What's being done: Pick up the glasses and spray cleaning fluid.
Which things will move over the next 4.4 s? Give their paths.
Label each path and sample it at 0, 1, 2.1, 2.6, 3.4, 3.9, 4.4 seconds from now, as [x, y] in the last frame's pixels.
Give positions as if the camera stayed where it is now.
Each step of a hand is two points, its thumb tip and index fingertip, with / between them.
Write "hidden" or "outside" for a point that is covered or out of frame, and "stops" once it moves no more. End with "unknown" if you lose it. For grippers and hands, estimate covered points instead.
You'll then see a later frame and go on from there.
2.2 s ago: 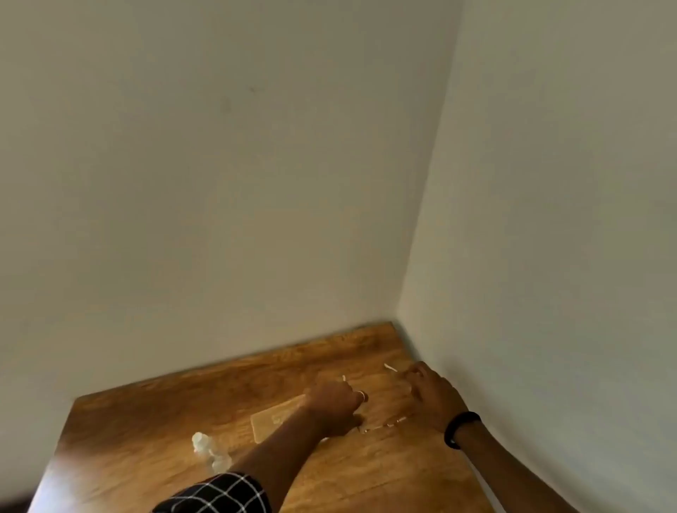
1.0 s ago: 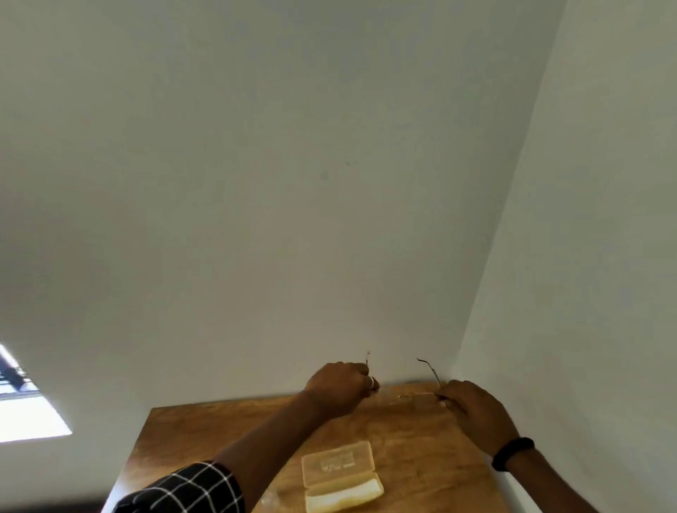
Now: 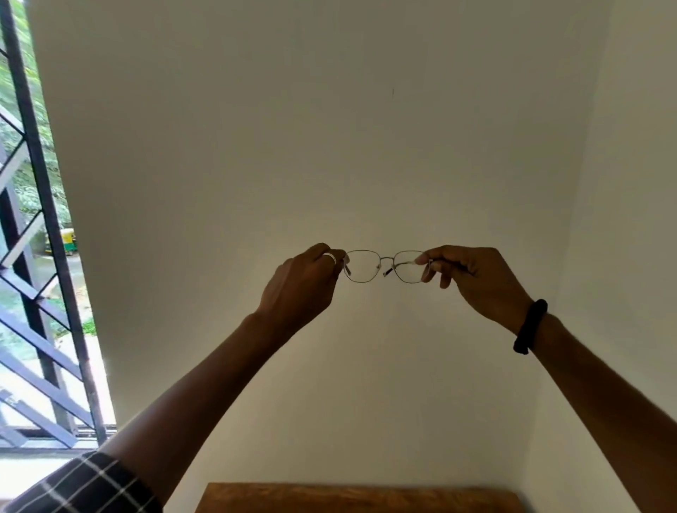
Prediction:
metal-framed eyeglasses: [387, 262] [324, 284] [288, 329] [292, 312] [342, 235] [353, 238] [351, 242]
small clear spray bottle: outside outside outside [321, 474] [344, 289] [344, 283] [361, 286]
left hand: [337, 261]/[337, 260] [269, 292]/[267, 298] [233, 334]/[237, 325] [230, 317]/[241, 305] [283, 239]/[293, 228] [293, 239]/[301, 230] [291, 242]/[301, 233]
right hand: [437, 264]/[420, 263] [385, 360]/[388, 339] outside [305, 483]/[322, 434] [317, 291]/[338, 249] [317, 286]/[337, 248] [334, 285]/[355, 249]

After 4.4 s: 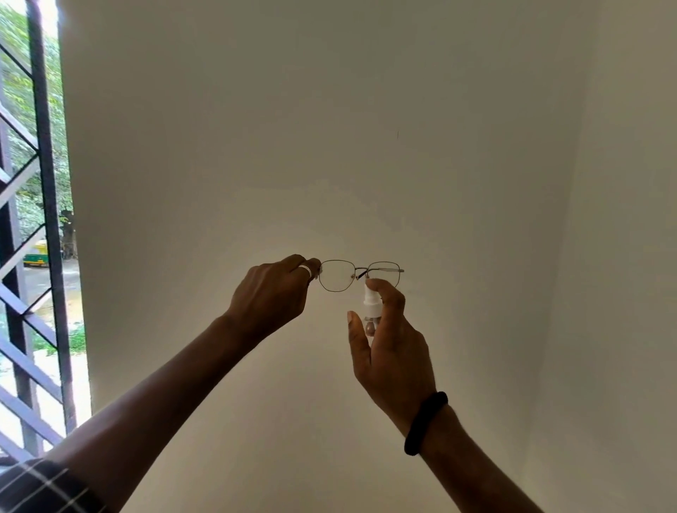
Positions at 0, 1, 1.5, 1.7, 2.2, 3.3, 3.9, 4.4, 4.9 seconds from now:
metal-framed eyeglasses: [361, 272] [365, 284] [356, 295] [363, 287] [414, 285] [353, 271] [360, 274] stops
small clear spray bottle: [371, 315] [408, 303] [375, 295] [384, 285] [416, 334] [390, 388] [352, 324] [354, 307] [381, 325]
left hand: [304, 270]/[311, 261] [304, 280]/[316, 272] [304, 293]/[320, 281] [325, 291]/[323, 263] [384, 327]/[389, 316] [298, 280]/[306, 276] [293, 283]/[310, 271] [295, 284]/[311, 272] [296, 279]/[311, 271]
right hand: [347, 314]/[368, 280] [391, 298]/[400, 289] [373, 294]/[379, 299] [375, 284]/[391, 293] [415, 285]/[415, 290] [356, 391]/[388, 359] [320, 323]/[353, 302] [317, 312]/[355, 287] [358, 322]/[383, 301]

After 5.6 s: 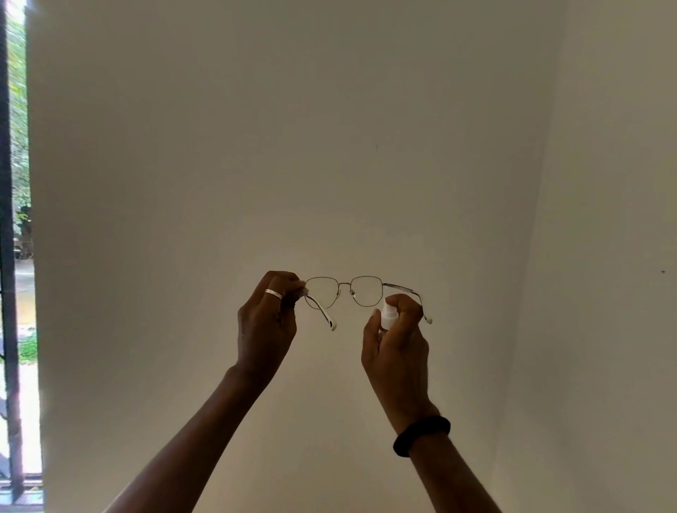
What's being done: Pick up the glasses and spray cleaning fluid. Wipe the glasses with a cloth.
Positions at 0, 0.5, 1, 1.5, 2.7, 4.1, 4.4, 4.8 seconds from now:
metal-framed eyeglasses: [345, 288] [333, 295] [292, 382] [257, 450] [248, 459] [387, 344] [409, 334] [418, 331]
small clear spray bottle: [388, 320] [364, 355] outside outside outside hidden hidden hidden
light blue cleaning cloth: hidden hidden outside outside outside [359, 351] [361, 348] [363, 336]
left hand: [289, 289]/[298, 287] [279, 297]/[287, 295] [231, 382]/[239, 381] [190, 450]/[197, 449] [180, 463]/[187, 460] [334, 342]/[341, 346] [335, 341]/[349, 332] [335, 339]/[351, 331]
right hand: [375, 312]/[389, 299] [349, 348]/[366, 332] outside outside outside [361, 355]/[366, 347] [362, 354]/[367, 345] [360, 344]/[371, 342]

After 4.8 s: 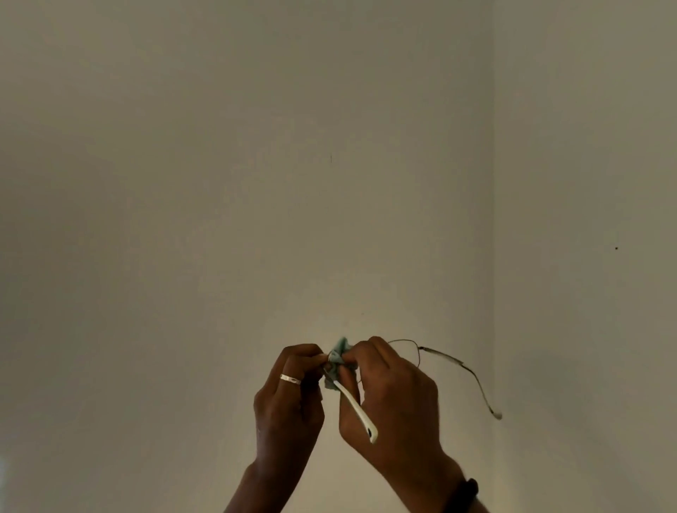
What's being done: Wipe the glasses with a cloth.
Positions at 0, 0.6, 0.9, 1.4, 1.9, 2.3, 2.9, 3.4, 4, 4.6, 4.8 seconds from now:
metal-framed eyeglasses: [394, 345] [379, 349] [368, 352] [331, 399] [346, 370] [358, 364] [362, 373] [352, 372] [349, 394] [366, 389] [370, 392]
light blue cleaning cloth: [336, 360] [334, 375] [318, 378] [335, 371] [366, 389] [386, 358] [376, 361] [367, 369] [391, 408] [348, 422] [350, 425]
left hand: [309, 366]/[323, 357] [291, 374]/[306, 365] [286, 371]/[301, 363] [288, 386]/[304, 375] [277, 385]/[290, 376] [287, 382]/[302, 372] [296, 386]/[314, 374] [283, 391]/[302, 377] [296, 398]/[300, 396] [353, 429]/[344, 420] [354, 432]/[345, 431]
right hand: [335, 369]/[346, 365] [335, 382]/[345, 379] [325, 379]/[331, 378] [339, 368]/[348, 370] [372, 397]/[376, 402] [393, 361]/[393, 348] [386, 372]/[386, 355] [375, 381]/[373, 367] [394, 416]/[392, 412] [353, 428]/[351, 409] [352, 428]/[355, 410]

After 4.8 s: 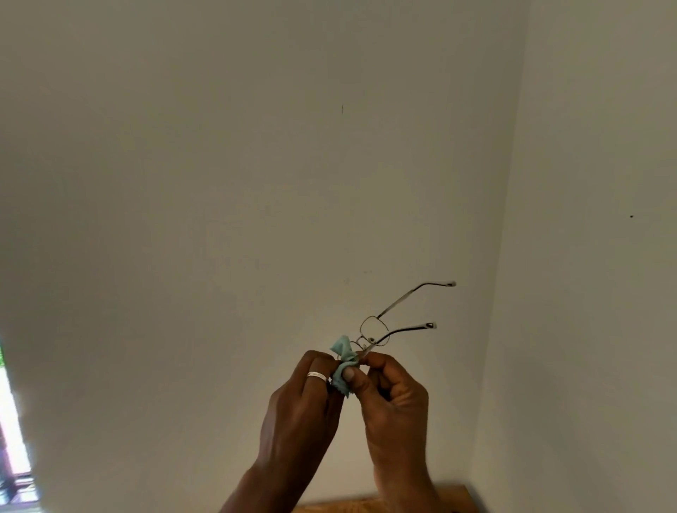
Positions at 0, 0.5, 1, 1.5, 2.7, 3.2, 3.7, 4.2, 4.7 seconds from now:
metal-framed eyeglasses: [365, 340] [364, 342] [358, 350] [362, 341] [346, 374] [339, 382] [343, 388] [336, 400] [343, 397]
light blue cleaning cloth: [344, 366] [383, 350] [502, 334] [362, 375] [367, 410] [426, 389] [347, 415] [356, 415] [386, 382]
left hand: [348, 373]/[339, 373] [358, 381]/[351, 377] [350, 383]/[344, 383] [367, 376]/[352, 378] [332, 424]/[332, 420] [324, 434]/[321, 427] [333, 427]/[335, 425] [346, 441]/[342, 422] [325, 426]/[309, 383]
right hand: [345, 369]/[349, 353] [389, 356]/[386, 348] [511, 340]/[504, 347] [361, 378]/[363, 372] [356, 398]/[359, 391] [426, 388]/[431, 386] [356, 416]/[344, 406] [370, 425]/[354, 416] [394, 387]/[382, 375]

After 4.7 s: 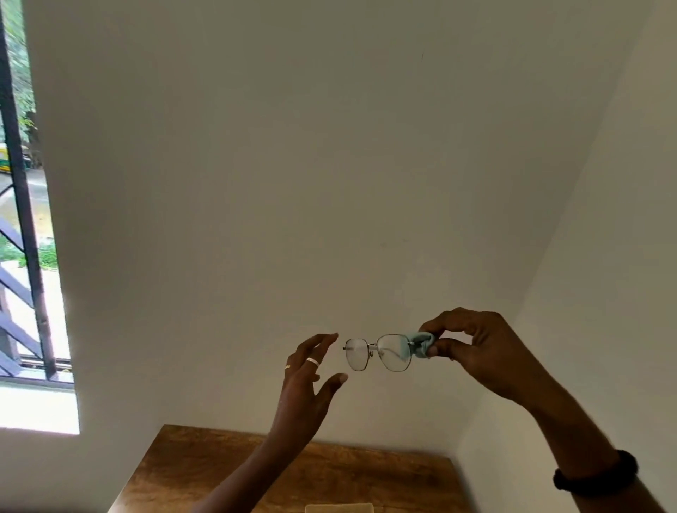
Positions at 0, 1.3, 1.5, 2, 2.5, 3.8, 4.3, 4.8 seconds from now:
metal-framed eyeglasses: [373, 350] [417, 337] [396, 343] [394, 354] [421, 350] [426, 449] hidden hidden
light blue cleaning cloth: [419, 345] [377, 347] [411, 339] [397, 334] [454, 335] [388, 360] [385, 388] hidden
left hand: [345, 374]/[337, 332] [365, 339]/[366, 332] [357, 339]/[360, 332] [364, 344]/[365, 338] [366, 343]/[367, 334] [378, 412]/[370, 402] unknown
right hand: [425, 351]/[417, 338] [382, 360]/[380, 350] [414, 350]/[416, 341] [403, 339]/[403, 331] [455, 348]/[459, 339] [396, 356]/[389, 341] [381, 398]/[365, 383] unknown

